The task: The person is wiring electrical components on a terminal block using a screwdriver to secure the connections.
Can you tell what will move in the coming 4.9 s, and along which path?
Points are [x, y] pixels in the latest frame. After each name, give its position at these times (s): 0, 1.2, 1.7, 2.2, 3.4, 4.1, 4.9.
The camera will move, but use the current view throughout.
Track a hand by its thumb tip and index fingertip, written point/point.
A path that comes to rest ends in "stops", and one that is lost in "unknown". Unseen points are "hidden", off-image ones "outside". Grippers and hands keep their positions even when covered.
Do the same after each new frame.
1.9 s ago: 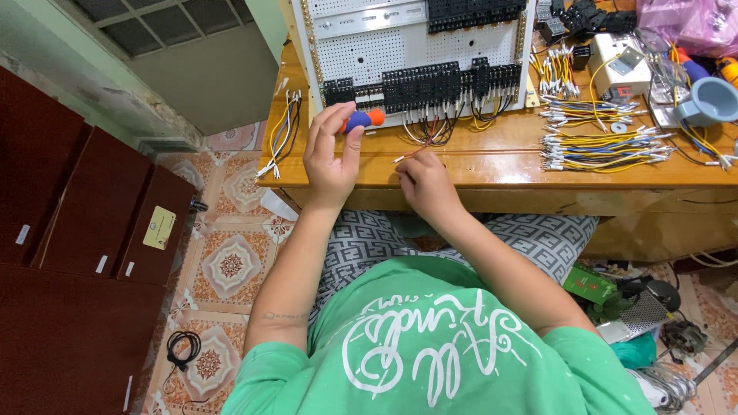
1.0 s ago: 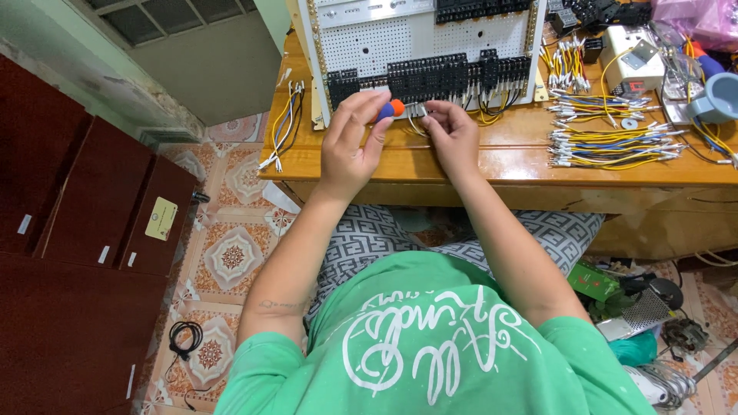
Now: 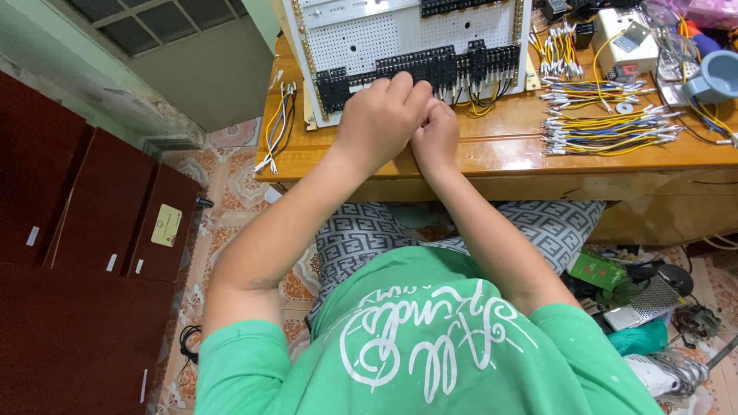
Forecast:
left hand: [408, 93]/[410, 105] [442, 109]/[427, 61] [427, 95]/[447, 52] [423, 93]/[429, 32] [433, 91]/[427, 58] [433, 87]/[430, 48] [407, 93]/[437, 50]
right hand: [419, 118]/[423, 128] [414, 102]/[413, 119] [422, 96]/[414, 113] [410, 105]/[416, 116] [419, 99]/[416, 112] [424, 91]/[415, 116] [417, 104]/[419, 119]

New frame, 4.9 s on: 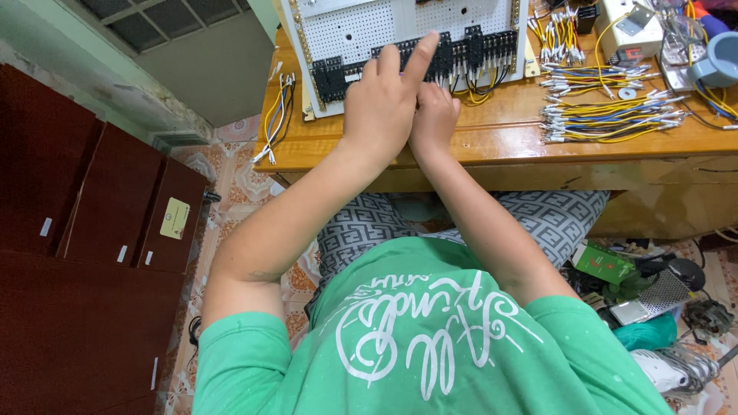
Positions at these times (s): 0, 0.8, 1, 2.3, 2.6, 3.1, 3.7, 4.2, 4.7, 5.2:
blue and orange screwdriver: hidden hidden hidden [328, 75] [313, 91] [322, 109] [327, 111] [330, 113] [334, 112] [343, 116]
yellow wire with white ends: hidden hidden hidden hidden hidden hidden hidden hidden [492, 101] [429, 112]
left hand: [401, 80]/[429, 34] [420, 75]/[439, 27] [408, 84]/[454, 42] [298, 99]/[295, 82] [286, 106]/[290, 99] [292, 109]/[297, 106] [297, 110]/[300, 106] [299, 114]/[302, 108] [303, 113]/[303, 107] [307, 113]/[307, 106]
right hand: [415, 92]/[416, 108] [409, 90]/[412, 101] [415, 89]/[414, 98] [402, 101]/[406, 104] [405, 102]/[406, 99] [562, 57]/[565, 56] [555, 72]/[558, 75] [599, 14]/[612, 11] [494, 48]/[504, 21] [438, 89]/[439, 78]

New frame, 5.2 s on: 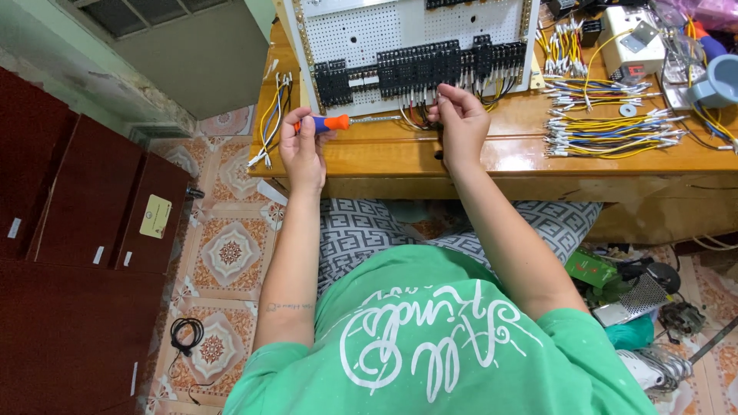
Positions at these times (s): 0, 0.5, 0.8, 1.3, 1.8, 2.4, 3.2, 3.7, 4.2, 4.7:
blue and orange screwdriver: [343, 122] [340, 124] [342, 124] [365, 107] [424, 73] [452, 98] [457, 96] [455, 92] [324, 96] [318, 102]
left hand: [305, 118]/[305, 110] [302, 119]/[303, 111] [305, 118]/[304, 110] [336, 100]/[325, 85] [439, 82]/[436, 53] [464, 109]/[496, 104] [464, 101]/[490, 81] [468, 100]/[492, 82] [283, 107]/[291, 99] [276, 110]/[285, 102]
right hand: [441, 98]/[442, 86] [439, 95]/[454, 90] [437, 93]/[450, 88] [437, 93]/[440, 83] [435, 98]/[433, 86] [445, 82]/[431, 91] [437, 80]/[430, 81] [431, 91]/[433, 86] [431, 97]/[434, 87] [437, 128]/[429, 122]

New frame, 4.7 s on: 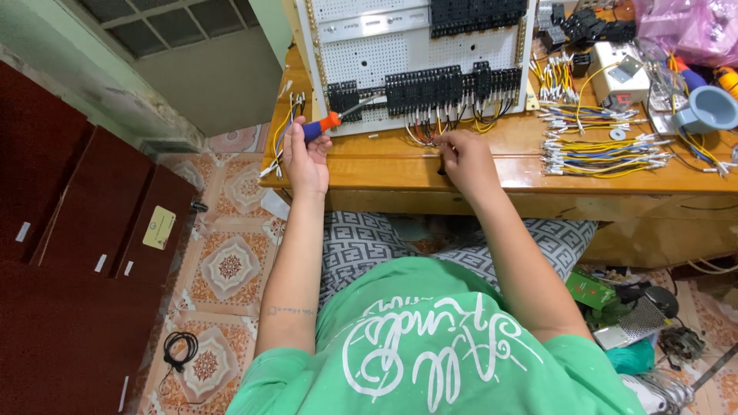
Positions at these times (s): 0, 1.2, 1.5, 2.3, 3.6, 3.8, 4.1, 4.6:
blue and orange screwdriver: [333, 120] [339, 122] [340, 122] [340, 123] [343, 123] [349, 127] [367, 126] [378, 124]
left hand: [294, 126]/[302, 119] [299, 127]/[306, 119] [299, 127]/[307, 120] [299, 128]/[307, 121] [301, 128]/[307, 120] [313, 129]/[309, 122] [351, 130]/[340, 120] [409, 143]/[411, 122]
right hand: [443, 147]/[436, 141] [401, 130]/[405, 132] stops

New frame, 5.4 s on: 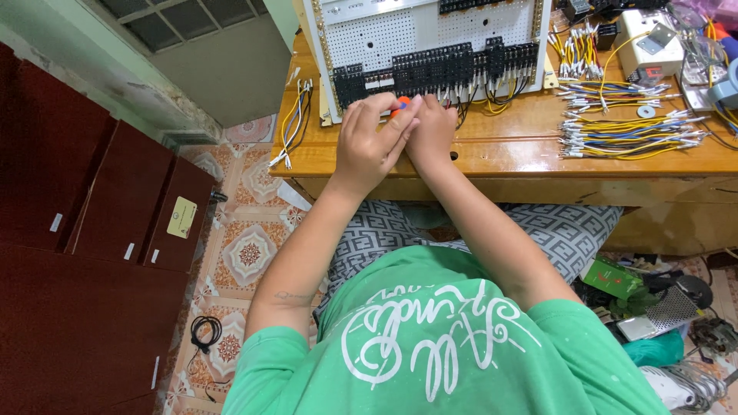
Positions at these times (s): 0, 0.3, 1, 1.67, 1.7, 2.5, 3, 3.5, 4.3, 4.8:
blue and orange screwdriver: [401, 105] [396, 107] [396, 106] [406, 111] [407, 111] [419, 116] [321, 99] [335, 117] [339, 120] [340, 119]
left hand: [415, 122]/[419, 104] [418, 125]/[413, 95] [406, 120]/[414, 101] [393, 122]/[416, 99] [397, 122]/[417, 100] [399, 139]/[401, 119] [344, 122]/[342, 114] [362, 144]/[357, 124] [367, 147]/[360, 123] [368, 147]/[362, 124]
right hand: [403, 112]/[410, 113] [403, 114]/[410, 116] [412, 119]/[422, 105] [434, 120]/[444, 105] [434, 120]/[443, 105] [427, 137]/[429, 128] [629, 77]/[626, 73] [598, 57]/[579, 57] [453, 101]/[454, 95] [446, 104]/[448, 101]

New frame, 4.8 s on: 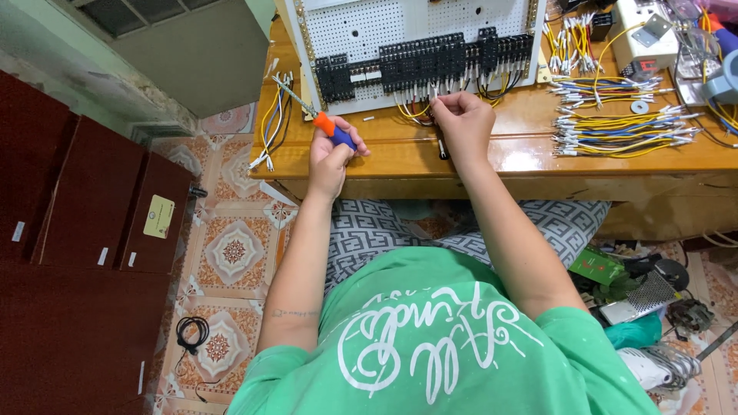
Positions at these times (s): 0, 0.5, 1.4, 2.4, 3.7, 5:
blue and orange screwdriver: [322, 121] [322, 121] [386, 112] [402, 97] [424, 81] [442, 103]
left hand: [352, 150]/[345, 125] [353, 151]/[346, 125] [375, 139]/[369, 114] [395, 99]/[382, 73] [425, 96]/[418, 68] [447, 112]/[463, 96]
right hand: [434, 103]/[436, 100] [434, 104]/[436, 103] [430, 96]/[444, 83] [436, 108]/[437, 98] [439, 95]/[441, 92] [439, 88]/[438, 90]

